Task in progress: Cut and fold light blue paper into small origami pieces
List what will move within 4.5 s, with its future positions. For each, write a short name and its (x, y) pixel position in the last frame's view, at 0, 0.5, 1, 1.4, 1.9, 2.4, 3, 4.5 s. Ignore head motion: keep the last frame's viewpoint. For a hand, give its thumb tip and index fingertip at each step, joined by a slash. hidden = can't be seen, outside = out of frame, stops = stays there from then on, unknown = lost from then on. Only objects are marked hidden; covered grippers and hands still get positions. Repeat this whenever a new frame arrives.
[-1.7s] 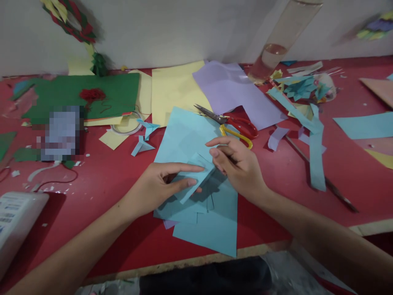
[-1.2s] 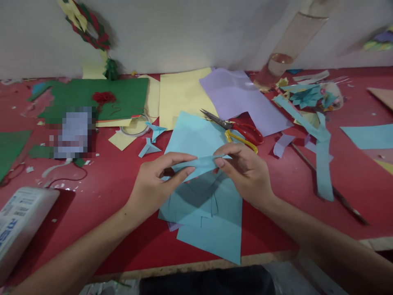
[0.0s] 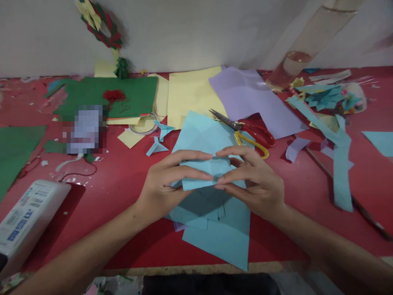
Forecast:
small folded light blue paper: (206, 171) (211, 165) (214, 160) (214, 161) (214, 163) (214, 162) (214, 164) (203, 125)
left hand: (210, 188)/(215, 181) (205, 179)/(212, 171) (205, 173)/(210, 156) (205, 173)/(211, 158) (206, 172)/(210, 157) (206, 173)/(207, 155) (215, 197)/(221, 159) (204, 117)/(202, 113)
right hand: (216, 184)/(217, 186) (222, 177)/(220, 183) (226, 161)/(226, 178) (218, 165)/(226, 182) (220, 163)/(229, 180) (221, 164)/(231, 180) (221, 158)/(229, 177) (206, 117)/(207, 118)

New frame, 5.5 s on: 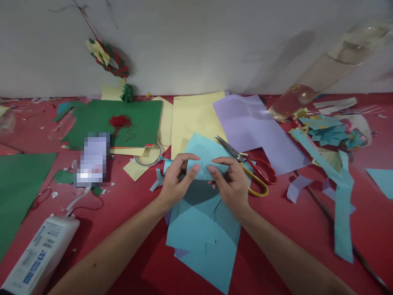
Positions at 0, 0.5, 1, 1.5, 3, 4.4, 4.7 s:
small folded light blue paper: (203, 168) (203, 167) (203, 168) (204, 166) (197, 158) (205, 177) (202, 180)
scissors with red and yellow handles: (245, 162) (245, 162) (245, 162) (245, 162) (242, 162) (239, 180) (248, 179)
left hand: (198, 165)/(198, 160) (194, 166)/(193, 154) (205, 171)/(201, 155) (202, 168)/(196, 154) (202, 160)/(201, 183) (217, 177)/(214, 194) (221, 186)/(216, 204)
right hand: (209, 166)/(213, 163) (210, 166)/(214, 161) (211, 167)/(214, 160) (213, 166)/(218, 159) (244, 159)/(242, 152) (225, 185)/(235, 169) (228, 186)/(236, 170)

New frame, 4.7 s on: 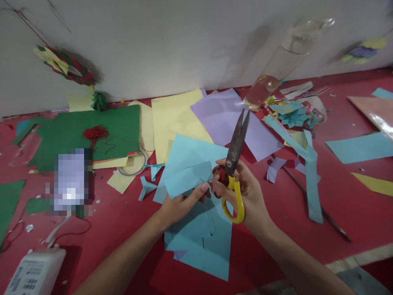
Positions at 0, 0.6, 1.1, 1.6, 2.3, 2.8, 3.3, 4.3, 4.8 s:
small folded light blue paper: (189, 179) (164, 171) (169, 175) (170, 178) (166, 178) (169, 178) (170, 180) (184, 174) (203, 172)
scissors with red and yellow handles: (232, 170) (213, 192) (213, 197) (214, 197) (214, 197) (214, 197) (213, 196) (222, 161) (223, 159)
left hand: (206, 182)/(205, 199) (187, 167)/(194, 191) (193, 171)/(196, 192) (195, 174)/(194, 199) (193, 172)/(196, 195) (194, 174)/(197, 197) (195, 175)/(197, 201) (205, 178)/(204, 202) (209, 180)/(208, 199)
right hand: (210, 182)/(217, 165) (215, 229)/(199, 191) (216, 233)/(196, 196) (216, 226)/(198, 199) (221, 241)/(199, 195) (215, 240)/(201, 201) (215, 233)/(202, 205) (226, 167)/(223, 156) (214, 175)/(214, 179)

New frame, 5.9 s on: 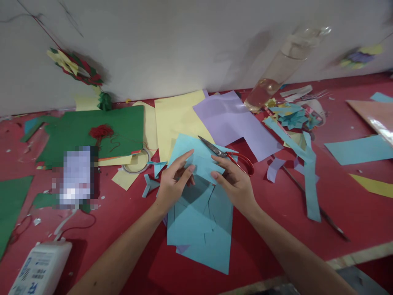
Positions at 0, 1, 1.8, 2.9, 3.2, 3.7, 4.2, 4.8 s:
small folded light blue paper: (204, 166) (203, 171) (202, 173) (198, 181) (199, 184) (195, 180) stops
left hand: (195, 167)/(193, 150) (200, 175)/(204, 161) (200, 174)/(201, 158) (189, 173)/(202, 164) (192, 186)/(199, 179) (186, 189)/(200, 190) (187, 190)/(200, 186) (186, 192)/(201, 190)
right hand: (211, 172)/(211, 158) (217, 170)/(210, 167) (208, 180)/(204, 173) (206, 176)/(205, 167) (206, 174)/(203, 169) (208, 180)/(198, 175) (207, 181)/(196, 174) (205, 183)/(196, 176)

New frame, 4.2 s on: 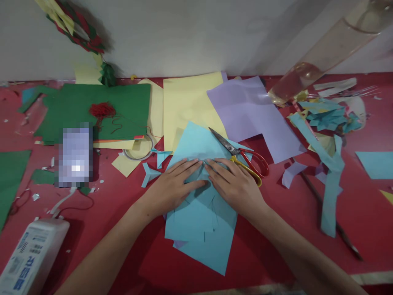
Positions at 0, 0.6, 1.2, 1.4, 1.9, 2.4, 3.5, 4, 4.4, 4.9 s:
left hand: (190, 184)/(205, 182) (190, 187)/(206, 186) (191, 189)/(207, 186) (190, 189)/(207, 187) (189, 190)/(207, 186) (190, 189)/(208, 187) (192, 180)/(201, 170) (192, 182)/(204, 169) stops

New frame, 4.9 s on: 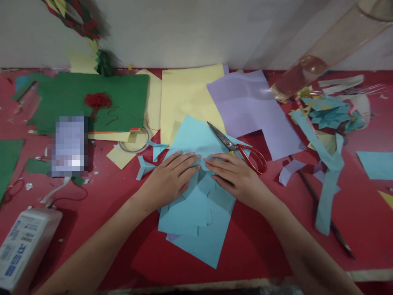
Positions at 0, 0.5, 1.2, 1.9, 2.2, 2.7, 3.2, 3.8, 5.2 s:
small folded light blue paper: (201, 171) (203, 171) (204, 173) (206, 173) (206, 174) (205, 173) (202, 171) (194, 168) (197, 168)
left hand: (189, 176)/(200, 167) (189, 176)/(200, 169) (193, 178)/(202, 167) (202, 184)/(207, 166) (201, 184)/(207, 167) (201, 185)/(207, 168) (198, 178)/(202, 164) (192, 177)/(193, 161) (185, 176)/(194, 167)
right hand: (214, 175)/(201, 165) (217, 174)/(204, 170) (217, 180)/(207, 173) (216, 180)/(208, 172) (215, 181)/(209, 172) (211, 180)/(206, 170) (212, 179)/(205, 171) (206, 174)/(199, 166) (206, 175)/(201, 170)

